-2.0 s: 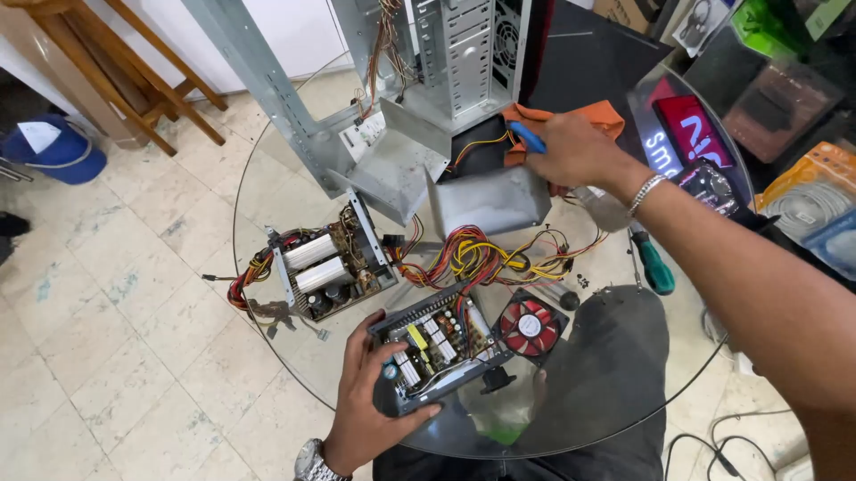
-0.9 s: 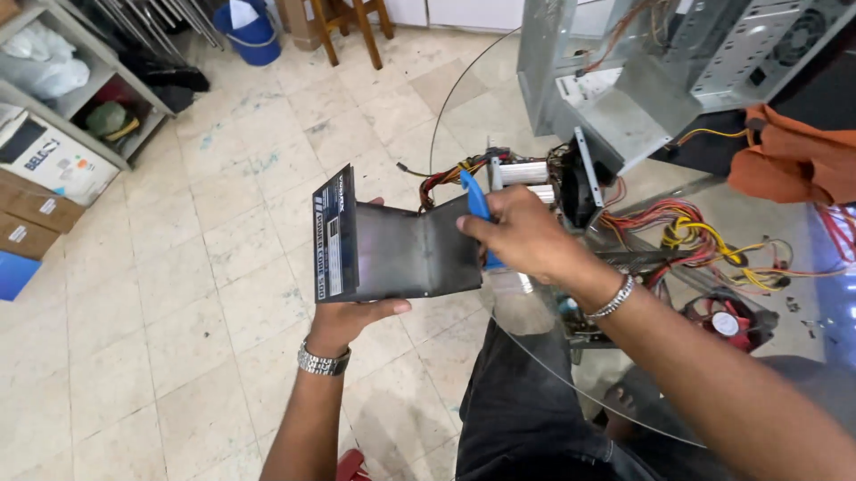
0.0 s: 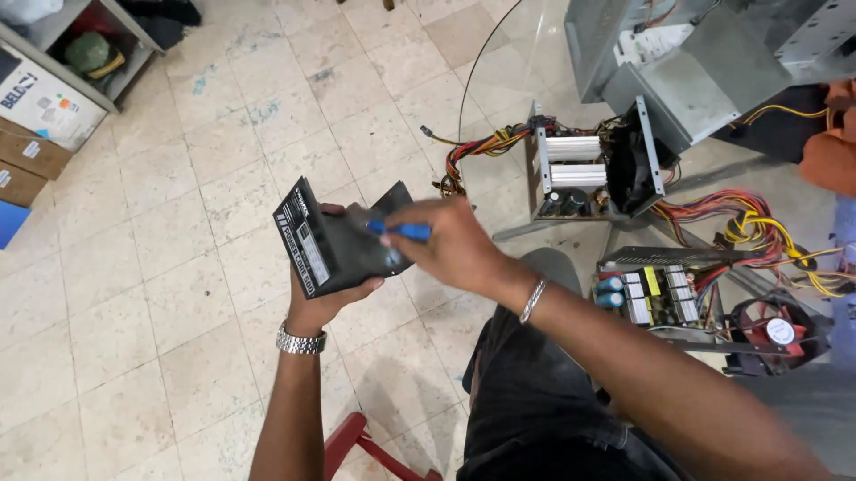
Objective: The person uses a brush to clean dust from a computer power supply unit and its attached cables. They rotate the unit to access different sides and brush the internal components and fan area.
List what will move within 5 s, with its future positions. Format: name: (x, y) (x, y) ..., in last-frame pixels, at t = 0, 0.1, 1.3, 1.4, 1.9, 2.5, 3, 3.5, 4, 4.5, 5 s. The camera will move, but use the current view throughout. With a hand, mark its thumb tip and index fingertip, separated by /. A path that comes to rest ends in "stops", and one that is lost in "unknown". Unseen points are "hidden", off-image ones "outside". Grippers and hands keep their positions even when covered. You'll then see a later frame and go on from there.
blue-handled paintbrush: (388, 228) (391, 236) (358, 244) (365, 248) (379, 256) (418, 244) (419, 265) (414, 226) (394, 255) (379, 271) (382, 297)
black U-shaped power supply cover: (348, 246) (339, 243) (341, 271) (343, 268) (351, 261) (377, 265) (357, 253) (343, 270) (347, 292) (347, 302) (348, 300)
left hand: (388, 277)/(340, 211) (378, 274)/(335, 212) (298, 279)/(357, 251) (300, 280)/(354, 251) (359, 305)/(320, 199) (382, 320)/(335, 234) (369, 305)/(324, 225) (312, 277)/(339, 258) (308, 304)/(351, 270) (323, 332)/(348, 291) (330, 330)/(333, 227)
right hand: (391, 240)/(383, 229) (395, 248)/(385, 237) (374, 266)/(358, 255) (382, 267)/(367, 257) (383, 256)/(380, 245) (405, 236)/(405, 242) (418, 260)/(415, 264) (420, 226)/(423, 217) (397, 258)/(395, 251) (384, 277)/(371, 274) (396, 299)/(383, 297)

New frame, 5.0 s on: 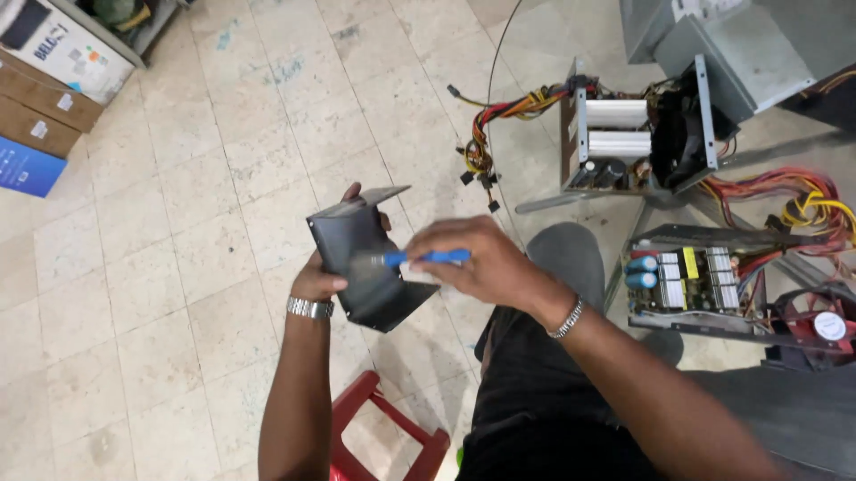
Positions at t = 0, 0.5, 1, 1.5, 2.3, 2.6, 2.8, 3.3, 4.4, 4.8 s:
blue-handled paintbrush: (399, 259) (434, 263) (422, 317) (496, 329) (746, 394) (761, 398) (808, 401) outside outside outside
black U-shaped power supply cover: (364, 261) (381, 253) (379, 233) (373, 195) (674, 74) (635, 91) (631, 97) (622, 98) stops
bundle of red, yellow and black cables: (800, 211) (800, 211) (800, 211) (800, 211) (800, 211) (800, 211) (800, 211) (800, 211) outside outside
left hand: (344, 290)/(352, 185) (357, 303)/(360, 196) (364, 287)/(354, 181) (378, 241)/(315, 128) (681, 124)/outside (656, 133)/(622, 19) (644, 148)/(603, 28) (765, 204)/(747, 165) (843, 201)/outside (834, 177)/outside
right hand: (412, 262)/(399, 259) (434, 268)/(428, 264) (428, 320)/(416, 320) (501, 354)/(495, 336) (820, 459)/(780, 419) (833, 457)/(802, 417) outside/(845, 424) outside outside outside

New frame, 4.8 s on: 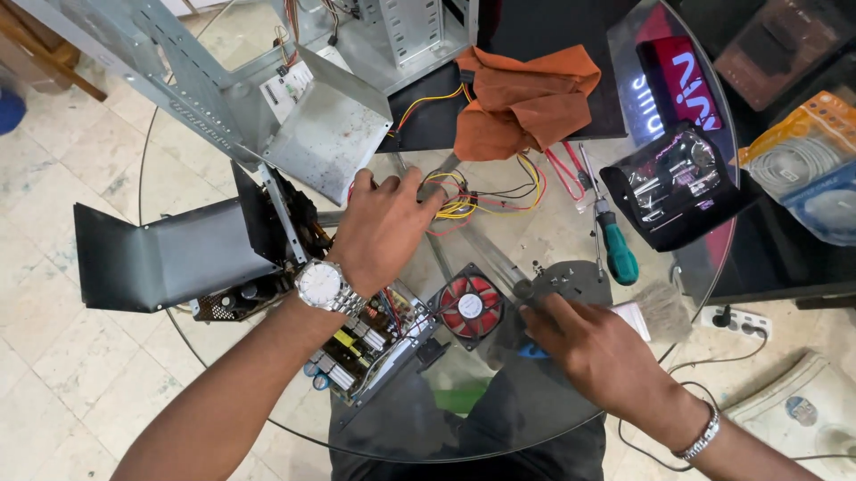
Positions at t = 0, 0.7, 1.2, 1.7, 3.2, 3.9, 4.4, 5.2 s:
blue-handled paintbrush: (618, 327) (622, 306) (641, 286) (612, 252) (622, 253) (637, 240) (605, 267) (576, 196)
bundle of red, yellow and black cables: (452, 200) (410, 214) (387, 191) (379, 196) stops
small pile of screws: (559, 274) hidden hidden hidden (551, 273) (545, 256) (553, 257) (567, 268)
left hand: (411, 214)/(433, 196) (472, 233)/(468, 219) (441, 218)/(412, 183) (434, 221)/(412, 179) (434, 228)/(409, 184) stops
right hand: (549, 331)/(529, 312) (545, 310)/(527, 286) (573, 297)/(554, 274) (535, 265)/(530, 259) (547, 290)/(553, 287) (561, 264)/(557, 266) (551, 273)/(565, 269) (513, 211)/(508, 212)

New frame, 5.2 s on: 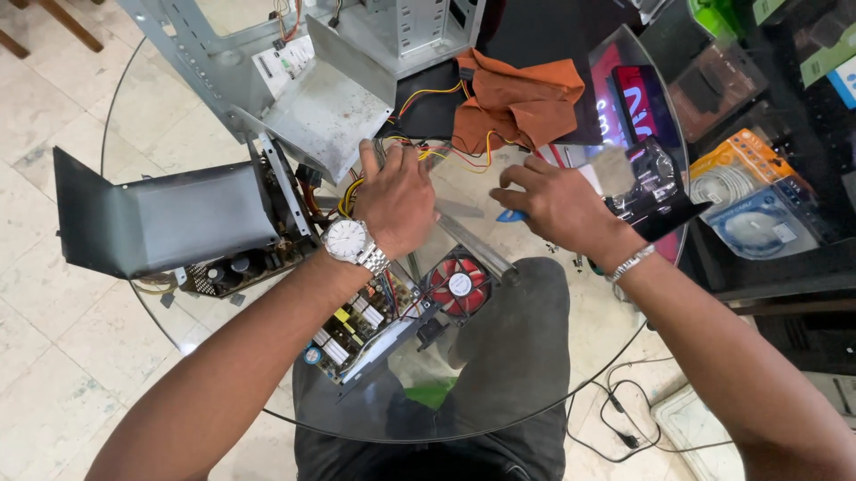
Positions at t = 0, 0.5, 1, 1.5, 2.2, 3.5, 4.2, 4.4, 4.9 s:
blue-handled paintbrush: (568, 190) (600, 208) (564, 186) (522, 204) (521, 295) outside outside outside outside
open black power supply with yellow transformer: (361, 325) (361, 325) (361, 325) (361, 325) (361, 325) (345, 333) (346, 355) (349, 373) (353, 369)
red cooling fan in black frame: (459, 285) (459, 285) (459, 285) (459, 285) (459, 285) (416, 274) (425, 282) stops
bundle of red, yellow and black cables: (377, 176) (375, 180) (377, 196) (363, 200) (366, 196) (416, 186) (394, 210) stops
left hand: (437, 211)/(413, 172) (452, 204)/(412, 179) (487, 258)/(433, 217) (470, 267)/(422, 206) (461, 266)/(421, 206) (444, 251)/(433, 175) (432, 377)/(418, 266) (403, 349)/(367, 341) (356, 430)/(330, 361)
right hand: (510, 201)/(504, 201) (554, 228)/(554, 226) (540, 205)/(547, 174) (513, 209)/(503, 190) (510, 298)/(500, 282) (556, 436)/(547, 404) (461, 440)/(482, 441) (492, 452)/(500, 455) (521, 469)/(532, 453)

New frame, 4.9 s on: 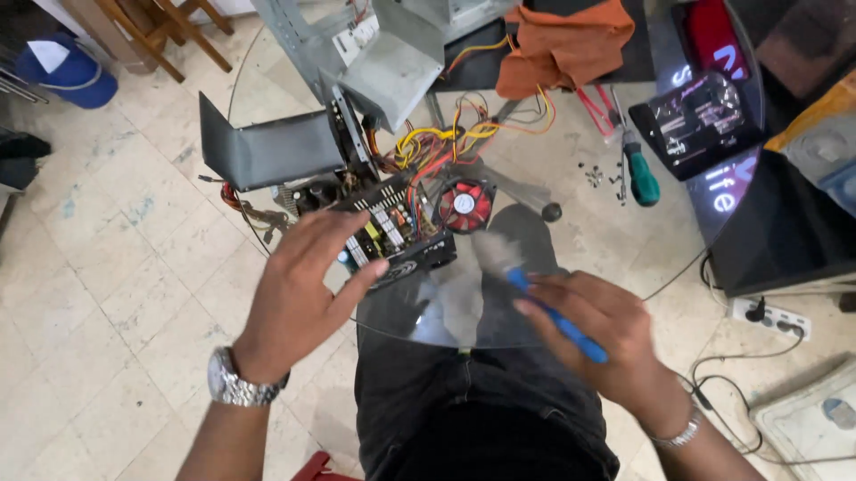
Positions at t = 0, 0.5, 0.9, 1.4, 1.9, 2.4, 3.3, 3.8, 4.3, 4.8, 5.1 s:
blue-handled paintbrush: (532, 291) (533, 197) (499, 145) (499, 145) (499, 145) (530, 166) (362, 188) (350, 201) (363, 167) (372, 132) (366, 143)
open black power supply with yellow transformer: (388, 235) (377, 205) (370, 188) (379, 207) (380, 211) (384, 220) (386, 234) (381, 234) (375, 222) (384, 220) (386, 224)
left hand: (385, 269)/(368, 216) (371, 245)/(372, 238) (376, 209)/(367, 183) (417, 259)/(363, 177) (392, 279)/(346, 216) (399, 267)/(346, 217) (403, 274)/(363, 223) (400, 274)/(359, 224) (396, 267)/(358, 215) stops
right hand: (518, 310)/(528, 297) (533, 300)/(542, 235) (466, 237)/(463, 179) (475, 256)/(492, 204) (540, 287)/(568, 243) (624, 210)/(623, 206) (378, 211)/(384, 196) (370, 230)/(360, 209) (390, 205)/(385, 187) (426, 198)/(424, 171) (395, 199)/(399, 173)

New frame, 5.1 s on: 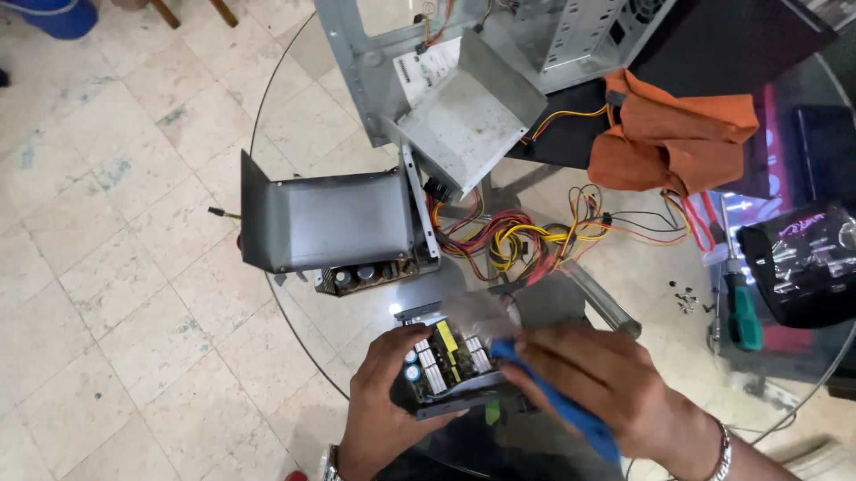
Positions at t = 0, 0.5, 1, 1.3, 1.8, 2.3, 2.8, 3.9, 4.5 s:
blue-handled paintbrush: (524, 367) (552, 354) (602, 358) (592, 355) (627, 341) (598, 343) (587, 344) (539, 327) (527, 327)
right hand: (506, 375)/(520, 349) (537, 356)/(539, 334) (566, 363)/(575, 343) (572, 360)/(562, 341) (598, 362)/(587, 352) (576, 359)/(560, 346) (561, 363)/(544, 355) (505, 323)/(551, 339) (499, 321)/(534, 335)

